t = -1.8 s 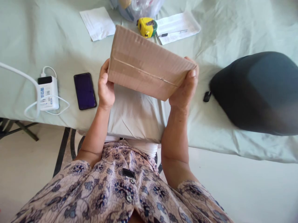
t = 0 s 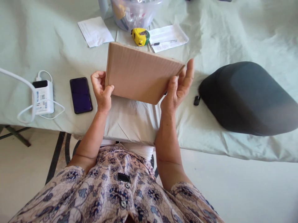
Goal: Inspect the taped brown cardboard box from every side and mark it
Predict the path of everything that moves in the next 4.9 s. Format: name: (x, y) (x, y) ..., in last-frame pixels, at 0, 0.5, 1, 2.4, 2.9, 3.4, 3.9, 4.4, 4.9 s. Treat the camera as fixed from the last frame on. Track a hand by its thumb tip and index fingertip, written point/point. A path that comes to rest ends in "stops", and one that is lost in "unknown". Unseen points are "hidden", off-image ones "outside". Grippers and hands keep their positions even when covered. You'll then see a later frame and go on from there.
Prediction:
taped brown cardboard box: (142, 73) (139, 75) (139, 71) (137, 63) (143, 74) (140, 69) (136, 69) (135, 67) (134, 66)
left hand: (114, 80)/(103, 75) (111, 78)/(108, 77) (106, 78)/(107, 76) (134, 97)/(147, 88) (129, 96)/(122, 73) (129, 93)/(115, 71) stops

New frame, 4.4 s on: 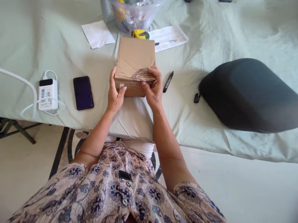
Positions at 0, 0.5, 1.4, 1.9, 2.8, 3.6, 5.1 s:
taped brown cardboard box: (136, 66) (133, 65) (130, 63) stops
black marker pen: (168, 82) (169, 80) (161, 90) (145, 90) (178, 73) (158, 80) (151, 79)
smartphone with dark purple screen: (83, 93) (83, 93) (83, 93) (83, 93) (83, 93) (83, 92) (102, 100)
left hand: (126, 88)/(113, 68) (128, 88)/(114, 67) (121, 80)/(119, 71) (123, 80)/(120, 72) (120, 79)/(115, 67) (82, 88)/(74, 86) (96, 94)/(92, 96)
right hand: (141, 81)/(146, 69) (163, 84)/(165, 79) (169, 87)/(163, 91) (146, 89)/(144, 90) (185, 77)/(178, 74) (156, 85)/(158, 79) (113, 109)/(110, 95)

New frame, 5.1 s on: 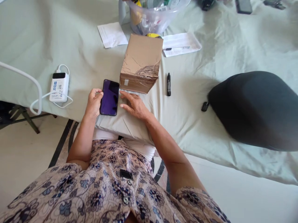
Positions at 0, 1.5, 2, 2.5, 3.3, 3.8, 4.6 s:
taped brown cardboard box: (141, 64) (141, 64) (141, 64) (143, 61) (143, 63) (151, 64) (155, 82)
smartphone with dark purple screen: (109, 97) (94, 86) stops
left hand: (105, 91)/(100, 92) (86, 80)/(83, 85) (97, 75)/(90, 72) (129, 73)/(125, 65) (134, 80)/(126, 65) (138, 88)/(133, 64) (129, 92)/(132, 78)
right hand: (120, 107)/(118, 94) (134, 111)/(131, 108) (183, 80)/(167, 82) (145, 91)/(152, 78) (150, 85)/(153, 76) (175, 81)/(167, 82) (201, 78)/(186, 73)

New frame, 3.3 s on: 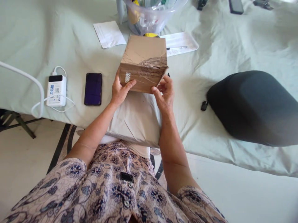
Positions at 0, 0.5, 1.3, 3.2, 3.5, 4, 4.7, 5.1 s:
taped brown cardboard box: (144, 64) (153, 65) (156, 84) (146, 65) (141, 66) (155, 53) (149, 59) (160, 59)
left hand: (135, 81)/(126, 66) (139, 90)/(134, 66) (131, 94)/(133, 80) (135, 83)/(127, 68) (131, 81)/(124, 71) (129, 83)/(127, 66) (121, 77)/(120, 72) (127, 84)/(126, 66)
right hand: (152, 86)/(154, 77) (178, 82)/(169, 83) (203, 79)/(186, 73) (143, 92)/(157, 74) (141, 93)/(153, 77) (163, 83)/(157, 85) (149, 91)/(156, 73) (187, 88)/(168, 73)

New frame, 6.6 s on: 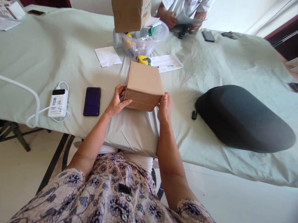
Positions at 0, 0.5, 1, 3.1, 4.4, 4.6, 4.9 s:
taped brown cardboard box: (144, 85) (137, 84) (138, 85) (142, 81) (136, 83) (134, 85) (134, 85)
left hand: (130, 102)/(125, 87) (126, 95)/(121, 82) (133, 100)/(121, 85) (117, 93)/(119, 82) (112, 85)/(122, 78) (104, 72)/(119, 63) (98, 66)/(113, 56)
right hand: (165, 95)/(156, 98) (153, 96)/(152, 90) (140, 100)/(153, 89) (153, 99)/(161, 81) (142, 111)/(152, 84) (142, 114)/(151, 85) (142, 116)/(150, 85)

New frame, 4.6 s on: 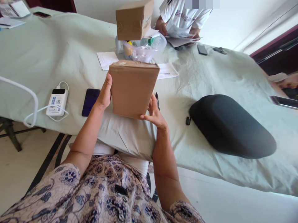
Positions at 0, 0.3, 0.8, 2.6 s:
taped brown cardboard box: (133, 89) (133, 89) (139, 85) (140, 88)
left hand: (106, 75)/(121, 68) (101, 69)/(115, 61) (116, 87)/(121, 68) (131, 102)/(124, 88)
right hand: (140, 117)/(149, 90) (140, 119)/(148, 90) (140, 108)/(143, 97) (139, 104)/(156, 90)

